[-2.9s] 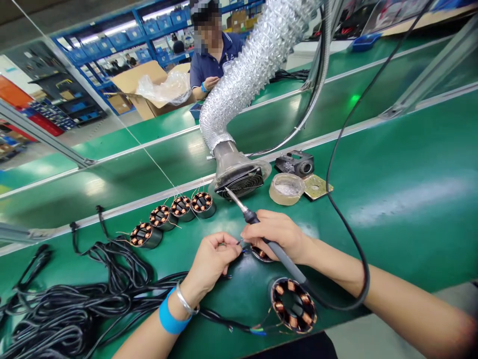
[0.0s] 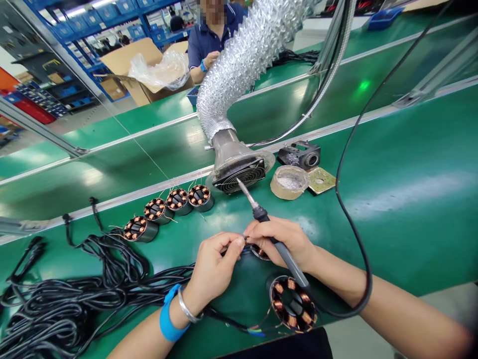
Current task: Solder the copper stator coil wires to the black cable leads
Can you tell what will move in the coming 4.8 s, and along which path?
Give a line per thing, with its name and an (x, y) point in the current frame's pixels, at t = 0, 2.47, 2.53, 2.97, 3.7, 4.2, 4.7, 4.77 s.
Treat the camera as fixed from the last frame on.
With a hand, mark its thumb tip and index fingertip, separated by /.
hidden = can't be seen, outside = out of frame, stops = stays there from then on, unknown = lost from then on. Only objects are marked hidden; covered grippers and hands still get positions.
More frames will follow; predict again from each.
soldering iron: (278, 245) hidden hidden (315, 270) (152, 153) (184, 135) (155, 151) (156, 162)
copper stator coil: (261, 249) hidden hidden (287, 259) (148, 154) (183, 142) hidden hidden
copper stator coil: (292, 302) hidden hidden (309, 303) (131, 179) (175, 152) (129, 167) (129, 167)
bunch of black power cables: (125, 284) (92, 295) (104, 296) (103, 281) (2, 137) (76, 175) stops
thin silver solder wire: (116, 120) (75, 185) (87, 193) (105, 148) hidden hidden (49, 131) (38, 127)
left hand: (242, 240)/(246, 250) (65, 312)/(51, 307) (72, 326)/(68, 316) (73, 297)/(84, 281) outside (58, 186)/(60, 184) (68, 271)/(65, 272) (51, 280)/(50, 284)

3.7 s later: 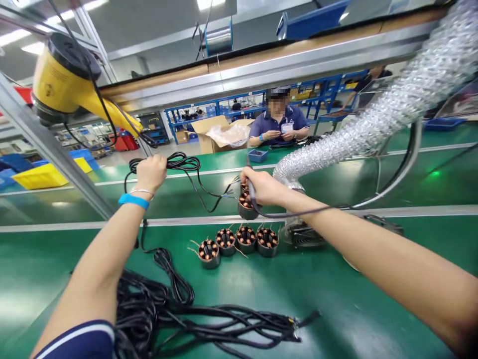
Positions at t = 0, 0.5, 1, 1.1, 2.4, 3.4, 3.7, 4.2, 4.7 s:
soldering iron: (252, 191) (253, 181) (245, 189) (252, 198) (413, 335) outside outside (416, 348) (396, 338)
copper stator coil: (247, 191) (250, 186) hidden hidden (269, 195) stops
copper stator coil: (248, 206) (246, 192) (236, 197) stops
copper stator coil: (209, 253) (209, 253) (209, 253) (209, 253) (209, 253) (260, 301) (339, 299) (355, 302) (361, 318)
copper stator coil: (226, 241) (226, 241) (226, 241) (226, 241) (226, 241) (255, 258) (309, 271) (305, 275) (313, 278)
bunch of black power cables: (173, 163) (240, 213) stops
thin silver solder wire: hidden hidden (179, 161) (178, 158) (232, 179) (265, 180) (282, 192) (290, 194) (286, 205)
left hand: (163, 164)/(162, 165) (159, 195)/(159, 194) (139, 265)/(136, 266) (131, 268)/(128, 271) (245, 245)/(242, 236) (261, 289)/(250, 282) (341, 289)/(314, 282) (309, 289)/(306, 283) (324, 300)/(326, 294)
right hand: (249, 197)/(243, 184) (242, 184)/(245, 180) (237, 195)/(238, 187) (241, 205)/(242, 196) (376, 315)/(378, 316) (462, 310)/outside outside (393, 347)/(387, 316) (377, 350)/(372, 312)

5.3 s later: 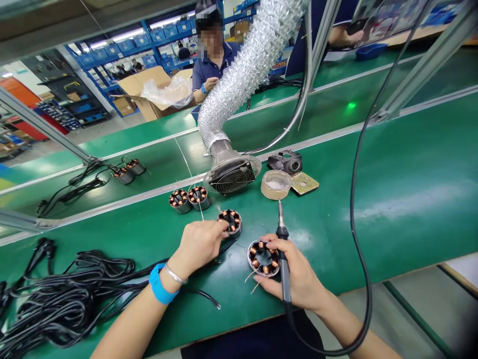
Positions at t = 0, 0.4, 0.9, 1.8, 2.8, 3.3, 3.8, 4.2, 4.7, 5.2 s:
soldering iron: (284, 259) (282, 260) (275, 259) (273, 262) (276, 261) (278, 265) (280, 270) (282, 276) (262, 273) (258, 268)
copper stator coil: (264, 258) (263, 257) (257, 254) (255, 254) (258, 259) (254, 258) (250, 256) (246, 255) stops
copper stator coil: (230, 223) (236, 214) stops
black power cable: hidden hidden hidden hidden (149, 292) (139, 303) (164, 279) (164, 276) (177, 268) (176, 268)
thin silver solder wire: (187, 165) (191, 164) (184, 168) (173, 168) (147, 190) (128, 198) (155, 180) (163, 177) (185, 176) (205, 181)
left hand: (224, 232)/(226, 227) (237, 230)/(238, 227) (234, 252)/(224, 262) (239, 253)/(238, 269) (158, 287)/(160, 291) (137, 299)/(138, 306) (175, 273)/(173, 272) (187, 273)/(186, 276) (220, 251)/(224, 265) (222, 246)/(222, 261)
right hand: (261, 273)/(268, 246) (257, 273)/(265, 245) (251, 271)/(259, 243) (247, 269)/(258, 244) (245, 276)/(258, 251) unknown

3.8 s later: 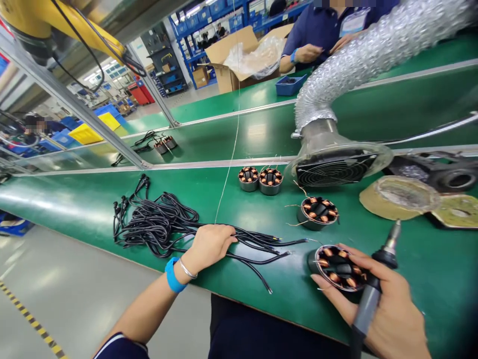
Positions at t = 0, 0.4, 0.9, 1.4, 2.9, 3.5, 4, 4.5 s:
soldering iron: (399, 305) (417, 317) (395, 299) (385, 290) (370, 266) outside (469, 325) (421, 339)
black power cable: (224, 237) (236, 236) (256, 236) (254, 236) (239, 230) stops
thin silver solder wire: (235, 148) (255, 145) (288, 148) (310, 160) (265, 132) (267, 141) stops
left hand: (234, 237)/(232, 235) (258, 244)/(256, 246) (312, 243)/(308, 258) (317, 240)/(303, 253) (306, 233)/(291, 240) (302, 230)/(290, 239) (304, 231)/(293, 240) (305, 231)/(295, 241)

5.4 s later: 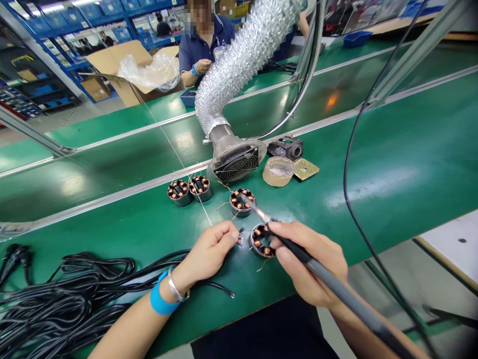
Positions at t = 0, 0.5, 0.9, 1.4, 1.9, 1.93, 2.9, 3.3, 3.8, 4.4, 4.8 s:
soldering iron: (310, 262) (279, 255) (289, 254) (280, 260) (342, 255) (342, 255) (345, 286) (357, 296) (351, 294) (355, 293) (355, 292)
copper stator coil: (264, 240) (264, 241) (265, 241) (271, 242) (278, 243) stops
thin silver solder wire: (179, 160) (164, 162) (156, 150) (152, 146) (151, 146) (151, 145) (153, 144) stops
left hand: (239, 231)/(233, 246) (243, 240)/(238, 253) (248, 237)/(237, 250) (240, 235)/(233, 250) (241, 237)/(236, 253) stops
right hand: (279, 249)/(268, 231) (259, 242)/(246, 241) (263, 247)/(256, 240) (263, 243)/(251, 240) (313, 248)/(301, 238) (312, 247)/(301, 238) (309, 275)/(296, 267) (321, 281)/(305, 271) (316, 280)/(301, 272) (319, 280)/(305, 270) (318, 277)/(308, 267)

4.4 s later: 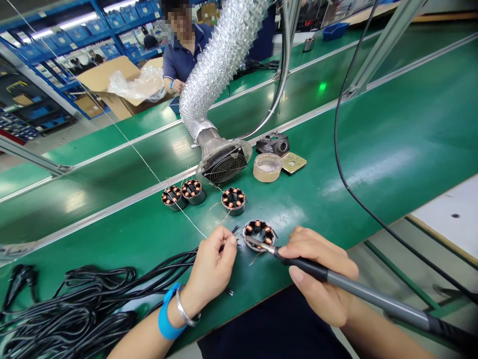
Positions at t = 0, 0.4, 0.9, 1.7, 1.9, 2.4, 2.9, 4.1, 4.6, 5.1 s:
soldering iron: (326, 274) (326, 273) (322, 268) (276, 264) (274, 265) (286, 264) (280, 255) (338, 268) (333, 275) (339, 302)
left hand: (234, 236)/(231, 250) (234, 236)/(231, 250) (234, 235)/(231, 251) (239, 241)/(234, 258) (242, 241)/(235, 258) (242, 242)/(233, 256) (238, 238)/(231, 255) (240, 241)/(232, 257) stops
right hand: (298, 267)/(282, 258) (297, 264)/(284, 255) (292, 258)/(282, 242) (257, 250)/(246, 253) (256, 251)/(245, 255) (261, 262)/(259, 257) (257, 243)/(252, 242) (305, 261)/(292, 249) (299, 268)/(285, 257) (302, 286)/(286, 272)

